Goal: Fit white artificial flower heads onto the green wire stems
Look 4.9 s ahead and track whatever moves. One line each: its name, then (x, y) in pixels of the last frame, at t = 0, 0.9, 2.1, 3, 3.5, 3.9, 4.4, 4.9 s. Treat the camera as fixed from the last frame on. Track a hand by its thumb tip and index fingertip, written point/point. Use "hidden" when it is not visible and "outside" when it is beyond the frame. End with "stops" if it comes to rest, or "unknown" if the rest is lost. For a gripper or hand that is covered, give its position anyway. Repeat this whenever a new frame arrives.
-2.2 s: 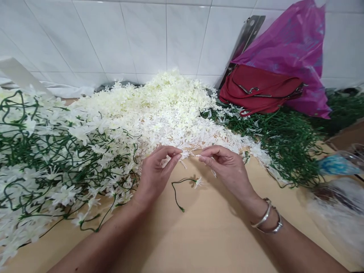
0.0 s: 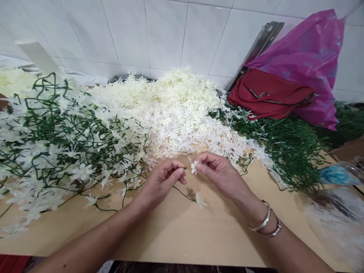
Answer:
white artificial flower head: (194, 167) (188, 172) (188, 173) (189, 171) (189, 172) hidden hidden hidden
left hand: (185, 168)/(185, 170) (187, 172)/(186, 177) (186, 173)/(187, 177) (187, 172)/(187, 175) (190, 173)/(190, 177) unknown
right hand: (195, 164)/(196, 166) (187, 169)/(190, 172) (187, 171)/(190, 172) (187, 170)/(191, 172) (189, 171)/(191, 170) (200, 162)/(195, 161) (194, 157)/(195, 156) (197, 156)/(199, 160)

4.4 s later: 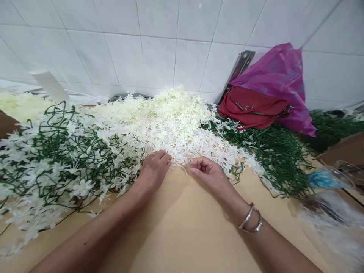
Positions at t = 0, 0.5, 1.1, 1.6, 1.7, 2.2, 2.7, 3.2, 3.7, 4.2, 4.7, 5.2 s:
white artificial flower head: hidden (174, 160) (178, 162) (183, 161) (187, 158) (185, 159) (181, 161) (194, 157) hidden hidden hidden hidden
bunch of green wire stems: (211, 127) (211, 127) (211, 127) (211, 127) (211, 127) (211, 127) (211, 127) (211, 127) (211, 127) (211, 126) (191, 128) (183, 151)
left hand: (169, 160)/(171, 163) (174, 155)/(173, 158) (179, 161)/(181, 160) (180, 167)/(182, 160) (179, 165)/(178, 156) (181, 167)/(179, 158) (180, 166)/(181, 167) (184, 159)/(183, 154) (213, 133)/(217, 130) (210, 131)/(208, 126) (178, 135)/(183, 133) (160, 170)/(164, 166)
right hand: (188, 168)/(189, 167) (190, 167)/(192, 171) (181, 165)/(184, 163) (185, 161)/(186, 162) (190, 157)/(191, 160) (188, 158)/(189, 160) (184, 161)/(184, 164) (199, 153)/(200, 158) (244, 145)/(243, 148) (225, 148)/(223, 151) (221, 148)/(221, 151) (210, 149)/(210, 151)

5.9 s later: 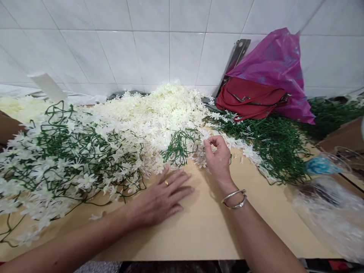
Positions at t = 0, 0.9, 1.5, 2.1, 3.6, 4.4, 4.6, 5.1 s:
white artificial flower head: (204, 143) (208, 139) (181, 160) (202, 152) (178, 168) (178, 169) (177, 169) (174, 170)
green wire stem: hidden hidden (178, 193) (164, 170) (160, 186) (163, 185) stops
left hand: (180, 202)/(192, 188) (174, 116)/(175, 117) (179, 186)/(180, 189) (168, 161)/(167, 162) (175, 171)/(174, 172) stops
right hand: (207, 140)/(207, 143) (209, 139)/(210, 142) (179, 157)/(183, 160) (199, 153)/(205, 156) (177, 166)/(179, 170) (177, 167)/(181, 172) (175, 167)/(180, 172) (173, 167)/(177, 171)

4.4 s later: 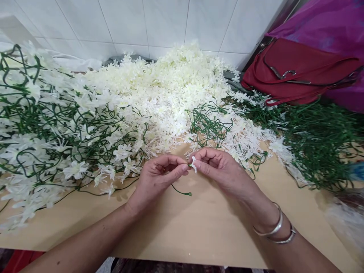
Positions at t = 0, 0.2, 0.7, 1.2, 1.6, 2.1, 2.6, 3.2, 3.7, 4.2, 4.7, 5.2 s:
white artificial flower head: (193, 164) (191, 163) (187, 163) (189, 162) (188, 165) (195, 164) (191, 176) stops
green wire stem: (172, 184) (173, 185) (175, 183) (173, 182) (175, 182) (178, 181) (180, 183) (170, 181) stops
white artificial flower head: hidden hidden hidden hidden hidden hidden hidden (181, 156) (174, 153) (175, 149) (172, 149) (184, 154)
left hand: (189, 166)/(187, 167) (188, 165)/(186, 168) (187, 163)/(185, 167) (185, 162)/(185, 165) (185, 164)/(185, 169) (187, 168)/(190, 165) (190, 173)/(195, 173) (178, 158)/(183, 152) (175, 153)/(173, 151) (174, 150)/(173, 147) (173, 149)/(170, 149) (181, 157)/(182, 154)
right hand: (192, 162)/(195, 166) (189, 161)/(193, 166) (185, 159)/(188, 164) (186, 162)/(189, 160) (185, 164)/(191, 166) (209, 146)/(213, 148) (190, 137)/(188, 140) (180, 153)/(182, 154) (210, 144)/(211, 145) (194, 153)/(192, 157) (192, 147)/(191, 150) (183, 160)/(190, 164)

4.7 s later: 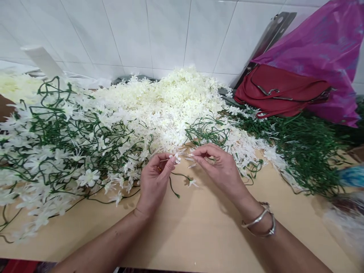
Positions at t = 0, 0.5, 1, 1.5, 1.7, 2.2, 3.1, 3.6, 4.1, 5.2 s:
white artificial flower head: (193, 183) (193, 183) (193, 183) (193, 183) (193, 183) (193, 183) (193, 183) (193, 183) (193, 183) (207, 186)
green wire stem: (172, 176) (172, 176) (172, 176) (172, 176) (172, 176) (172, 176) (172, 176) (172, 176) (172, 176) (190, 198)
white artificial flower head: (176, 158) (187, 163) (189, 161) (186, 162) (187, 161) (188, 162) (188, 162) (188, 161) (189, 161) (200, 155)
left hand: (177, 158)/(174, 158) (184, 165)/(185, 163) (185, 166)/(187, 164) (185, 165)/(185, 162) (184, 165)/(187, 162) (188, 164)/(188, 161) (187, 162)/(187, 160) (187, 161)/(187, 159) (187, 162)/(189, 161) (188, 188)/(191, 191)
right hand: (194, 156)/(193, 159) (186, 168)/(192, 172) (186, 165)/(192, 170) (188, 164)/(193, 169) (187, 163)/(192, 168) (187, 163)/(192, 169) (186, 162)/(192, 169) (188, 162)/(193, 167) (189, 162)/(193, 160) (199, 156)/(202, 157)

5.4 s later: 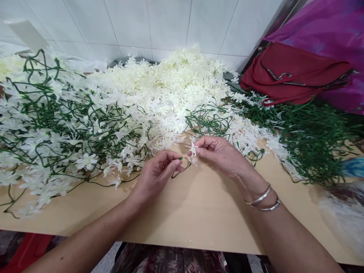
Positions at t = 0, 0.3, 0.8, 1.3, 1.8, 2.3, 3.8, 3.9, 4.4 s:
white artificial flower head: (194, 161) (195, 173) (194, 181) (196, 180) (193, 185) (191, 180) hidden hidden hidden
green wire stem: (176, 174) (174, 177) (174, 181) (174, 182) (175, 182) (174, 179) hidden hidden hidden
white artificial flower head: (193, 149) (187, 157) (186, 161) (184, 162) (184, 164) (184, 159) hidden hidden hidden
right hand: (192, 149)/(194, 152) (185, 158)/(190, 160) (183, 164)/(189, 164) (182, 163)/(187, 164) (181, 164)/(187, 166) (185, 161)/(183, 155) (189, 149)/(189, 150) (190, 151)/(189, 155) (197, 143)/(194, 146)

